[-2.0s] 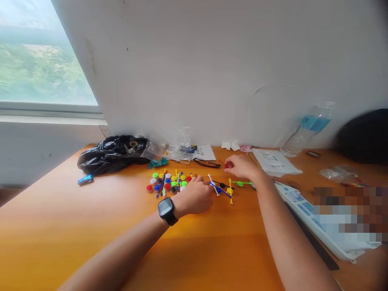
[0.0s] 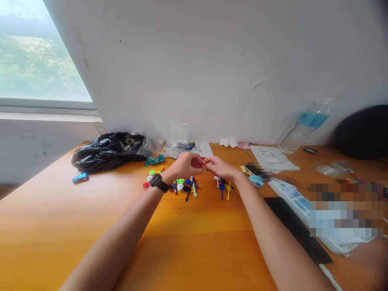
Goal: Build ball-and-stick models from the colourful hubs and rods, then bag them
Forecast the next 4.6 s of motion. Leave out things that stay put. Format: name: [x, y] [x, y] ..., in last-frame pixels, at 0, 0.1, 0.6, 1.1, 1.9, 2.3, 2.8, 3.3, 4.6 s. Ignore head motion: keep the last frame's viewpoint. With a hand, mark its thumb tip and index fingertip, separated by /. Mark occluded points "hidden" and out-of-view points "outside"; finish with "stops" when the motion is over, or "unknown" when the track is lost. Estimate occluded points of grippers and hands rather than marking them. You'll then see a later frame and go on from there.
red rod: [204, 164] [206, 166] [211, 176] stops
white rod: [218, 183] [218, 183] [218, 179] [218, 179] [219, 176] [215, 165] [209, 161] [211, 180] [211, 179]
white hub: [216, 178] [217, 178] [217, 178] [217, 179] [218, 175] [214, 170] [208, 163] hidden hidden
black rod: hidden hidden hidden hidden hidden [224, 178] hidden hidden [213, 163]
black hub: [223, 181] [223, 181] [223, 181] [223, 181] [223, 181] [223, 181] hidden hidden [209, 159]
left hand: [203, 170]/[204, 168] [204, 170]/[205, 168] [202, 179]/[205, 180] [230, 263]/[238, 244] [218, 232]/[223, 209] [217, 220]/[212, 219] [208, 167]/[207, 166] [205, 184]/[208, 182] [211, 163]/[213, 160]
right hand: [204, 169]/[204, 167] [205, 172]/[206, 170] [222, 183]/[223, 179] [218, 183]/[224, 182] [219, 179]/[222, 179] [214, 166]/[217, 165] [206, 162]/[209, 163] [213, 172]/[213, 169] [209, 159]/[211, 159]

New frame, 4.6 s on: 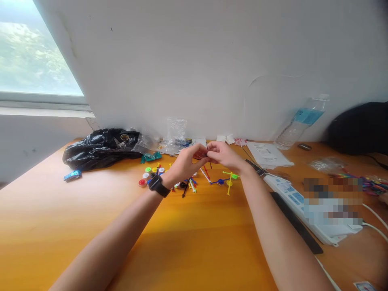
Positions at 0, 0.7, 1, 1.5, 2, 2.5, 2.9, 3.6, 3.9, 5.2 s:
black rod: [209, 159] [213, 173] [213, 173] [213, 173] [213, 173] [213, 173] [213, 173] [213, 173] hidden hidden
black hub: [205, 155] [197, 178] [197, 178] [198, 182] stops
blue rod: [217, 183] [217, 183] [220, 182] [217, 171] [213, 156] [209, 153] [214, 175] stops
blue hub: [221, 182] [221, 182] [221, 182] [218, 173] [210, 167] [203, 161] [202, 172] stops
yellow rod: [229, 184] [229, 184] [229, 184] [229, 184] [229, 184] [229, 184] [229, 184] [228, 199] [225, 183] [209, 165]
yellow hub: [229, 183] [229, 183] [229, 183] [229, 183] [229, 183] [229, 183] [229, 183] [226, 193] [219, 177] [208, 184]
left hand: [208, 159]/[209, 155] [197, 182]/[202, 177] [196, 181]/[198, 178] [197, 185]/[200, 183] [200, 175]/[204, 170] [202, 167]/[205, 164] [203, 175]/[207, 174] [204, 178]/[206, 166] [202, 178]/[206, 166] [204, 185]/[213, 185]
right hand: [205, 155]/[208, 155] [222, 185]/[219, 177] [224, 185]/[220, 180] [221, 178]/[220, 174] [212, 162]/[215, 160] [204, 161]/[208, 160] [208, 176]/[210, 169] [226, 201]/[227, 187] [219, 184]/[220, 178] [210, 169]/[208, 168]

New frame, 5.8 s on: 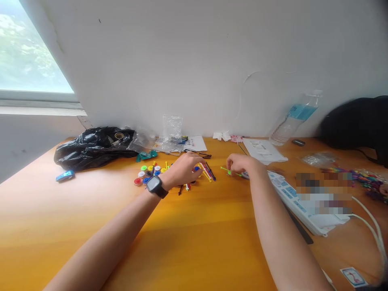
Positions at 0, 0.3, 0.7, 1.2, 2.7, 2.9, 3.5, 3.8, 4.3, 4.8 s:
green rod: [226, 170] [223, 162] [204, 147] [210, 166] [202, 175] stops
green hub: [230, 172] [222, 162] [202, 151] hidden [199, 181] stops
left hand: [202, 169]/[207, 166] [203, 160]/[207, 152] [204, 155]/[205, 151] [208, 182]/[208, 181] unknown
right hand: [234, 176]/[230, 172] [218, 165]/[222, 162] [202, 152]/[202, 150] [206, 167]/[206, 168] [206, 167]/[203, 162] [206, 166]/[204, 162] [210, 156]/[209, 154] [226, 129]/[222, 130] [195, 177]/[190, 171] [199, 176]/[198, 175]

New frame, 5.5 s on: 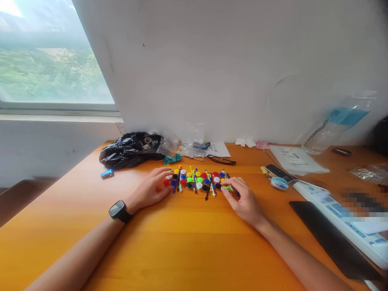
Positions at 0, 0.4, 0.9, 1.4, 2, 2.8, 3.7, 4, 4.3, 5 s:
black hub: [173, 183] hidden hidden hidden [200, 204] [204, 214] stops
left hand: [172, 186]/[176, 175] [173, 186]/[180, 176] [172, 184]/[180, 174] [171, 182]/[179, 174] [195, 218]/[209, 209] [179, 187]/[184, 179] [182, 190]/[185, 180] stops
right hand: [224, 187]/[222, 187] [223, 189]/[221, 191] [223, 190]/[221, 192] [223, 190]/[222, 193] [222, 191]/[222, 194] [214, 207]/[207, 201] [216, 204]/[211, 200] stops

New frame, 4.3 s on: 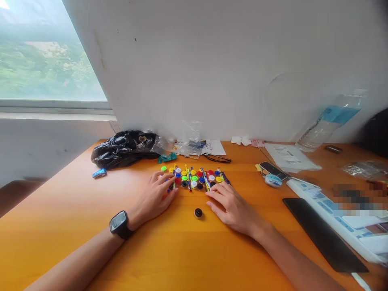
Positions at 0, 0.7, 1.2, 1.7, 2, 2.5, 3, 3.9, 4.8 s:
black rod: hidden hidden hidden [170, 184] [170, 184] [171, 184] [160, 193] [182, 202] [196, 210]
left hand: [176, 190]/[179, 180] [176, 188]/[179, 181] [175, 188]/[180, 180] [168, 191]/[176, 158] [170, 192]/[181, 159] [173, 189]/[182, 160] [181, 184]/[184, 173] [176, 207]/[176, 209] [200, 215]/[201, 216]
right hand: [211, 202]/[205, 199] [211, 202]/[205, 199] [211, 203]/[206, 200] [211, 201]/[207, 199] [211, 201]/[207, 198] [212, 202]/[208, 200] [212, 201]/[208, 199] [203, 217]/[204, 216] [203, 204]/[204, 210]

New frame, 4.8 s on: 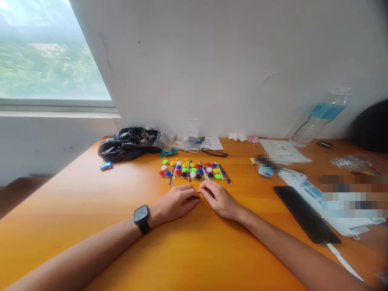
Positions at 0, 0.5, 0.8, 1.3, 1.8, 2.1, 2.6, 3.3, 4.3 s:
left hand: [199, 199]/[199, 200] [197, 199]/[202, 192] [197, 200]/[200, 196] [197, 199]/[198, 197] [197, 201]/[197, 200] [197, 202]/[197, 200] [196, 200]/[194, 200] [196, 199]/[193, 202] [197, 200]/[199, 195]
right hand: [202, 190]/[202, 195] [203, 189]/[199, 189] [203, 190]/[199, 187] [203, 192]/[198, 190] [202, 193]/[196, 189] [202, 193]/[196, 190] [202, 193]/[196, 190] [201, 194]/[200, 199] [203, 197]/[202, 199]

